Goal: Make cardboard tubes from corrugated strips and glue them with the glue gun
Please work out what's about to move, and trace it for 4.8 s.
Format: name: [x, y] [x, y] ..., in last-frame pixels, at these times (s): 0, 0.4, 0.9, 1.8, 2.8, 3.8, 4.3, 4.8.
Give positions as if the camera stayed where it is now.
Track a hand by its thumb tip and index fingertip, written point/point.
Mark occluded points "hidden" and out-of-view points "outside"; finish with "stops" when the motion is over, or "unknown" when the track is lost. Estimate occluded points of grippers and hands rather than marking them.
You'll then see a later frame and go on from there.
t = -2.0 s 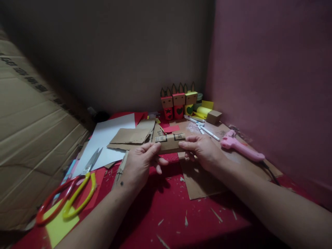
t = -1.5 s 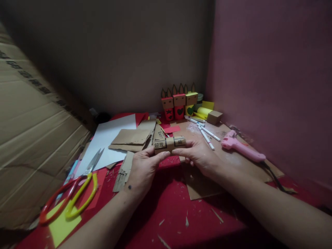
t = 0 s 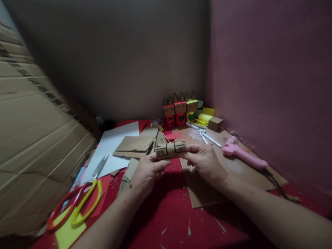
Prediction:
rolled brown cardboard tube with black print: [171, 149] [167, 154] [167, 156] [173, 151] [173, 152] [175, 149] [179, 147] [178, 159]
left hand: [172, 161]/[172, 153] [174, 161]/[175, 158] [166, 164]/[173, 162] [167, 159]/[167, 159] [161, 151]/[164, 157] unknown
right hand: [179, 154]/[177, 153] [176, 159]/[173, 158] [181, 155]/[186, 161] [179, 154]/[174, 152] [182, 159]/[170, 152] [185, 150]/[180, 149] [190, 146]/[186, 149] [187, 154]/[188, 161]

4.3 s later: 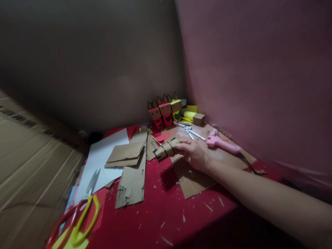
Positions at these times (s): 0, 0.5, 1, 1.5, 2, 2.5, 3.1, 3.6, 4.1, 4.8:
rolled brown cardboard tube with black print: [166, 149] [165, 161] [169, 153] [168, 155] [167, 154] [167, 158] [160, 149] [161, 152] [160, 154] [160, 155]
right hand: [175, 146]/[172, 150] [172, 156]/[174, 161] [166, 160]/[164, 142] [162, 161]/[163, 151] [162, 169]/[161, 153] [166, 166]/[163, 152] [168, 152]/[173, 148] [167, 160]/[163, 154] [168, 162]/[163, 157] [164, 160]/[160, 156]

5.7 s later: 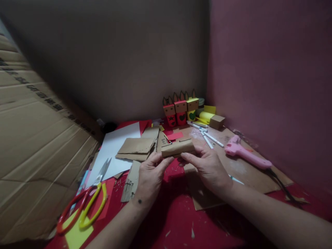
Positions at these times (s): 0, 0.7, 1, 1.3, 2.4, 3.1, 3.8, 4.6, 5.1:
left hand: [174, 158]/[173, 159] [177, 157]/[177, 158] [175, 156]/[175, 157] [174, 156]/[175, 153] [173, 155]/[177, 156] [171, 154]/[174, 160] [167, 152]/[168, 158] [167, 152]/[168, 155] [170, 155]/[173, 155]
right hand: [182, 154]/[178, 150] [181, 155]/[177, 152] [179, 154]/[174, 152] [180, 152]/[179, 148] [180, 150]/[176, 154] [183, 147]/[174, 150] [181, 152]/[175, 149] stops

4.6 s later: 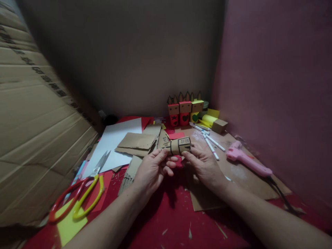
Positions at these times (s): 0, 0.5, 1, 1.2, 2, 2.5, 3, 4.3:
left hand: [169, 149]/[171, 153] [173, 153]/[175, 153] [174, 153]/[176, 159] [174, 153]/[173, 158] [174, 152]/[173, 152] [174, 153]/[174, 153] [175, 154]/[177, 153] [173, 161]/[177, 163]
right hand: [183, 152]/[178, 154] [184, 152]/[180, 150] [187, 146]/[188, 153] [186, 147]/[188, 155] [187, 148]/[181, 147] [185, 149]/[182, 152] [184, 152]/[181, 152] [191, 143]/[186, 139]

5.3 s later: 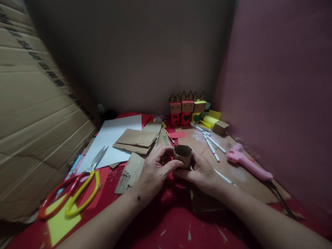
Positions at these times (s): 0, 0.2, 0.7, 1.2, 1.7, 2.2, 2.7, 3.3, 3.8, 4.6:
rolled brown cardboard tube with black print: [183, 158] [184, 159] [189, 155] [189, 157] [191, 153] [197, 149] [191, 154] [184, 159] [188, 152] [195, 136]
left hand: [180, 161]/[179, 153] [177, 155]/[174, 147] [183, 162]/[179, 145] [184, 164]/[187, 152] [182, 162]/[179, 147] [176, 155]/[174, 147] [183, 164]/[178, 144] [181, 163]/[182, 149] [183, 167]/[177, 146] [177, 167]/[182, 166]
right hand: [176, 172]/[175, 156] [180, 164]/[177, 150] [188, 150]/[185, 147] [188, 150]/[183, 150] [190, 151]/[190, 137] [191, 154]/[193, 141] [182, 160]/[184, 147] [179, 167]/[177, 151] [182, 159]/[183, 146] [194, 138]/[197, 126]

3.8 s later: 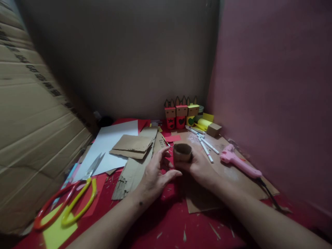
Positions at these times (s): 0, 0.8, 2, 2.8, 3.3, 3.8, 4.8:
rolled brown cardboard tube with black print: [182, 155] [190, 139] stops
rectangular corrugated cardboard strip: [132, 143] [132, 143] [134, 135] [163, 157] [161, 163] [168, 179] [165, 172]
left hand: [178, 170]/[172, 150] [172, 170]/[177, 169] [135, 146]/[139, 138] [147, 145]/[147, 150] [159, 153]/[158, 154] [166, 166]/[164, 170] [162, 158]/[165, 161]
right hand: [177, 162]/[177, 150] [188, 142]/[191, 130] [175, 169]/[165, 164] [170, 161]/[168, 154] [167, 166]/[166, 162] [173, 155]/[174, 161] [165, 171]/[163, 166]

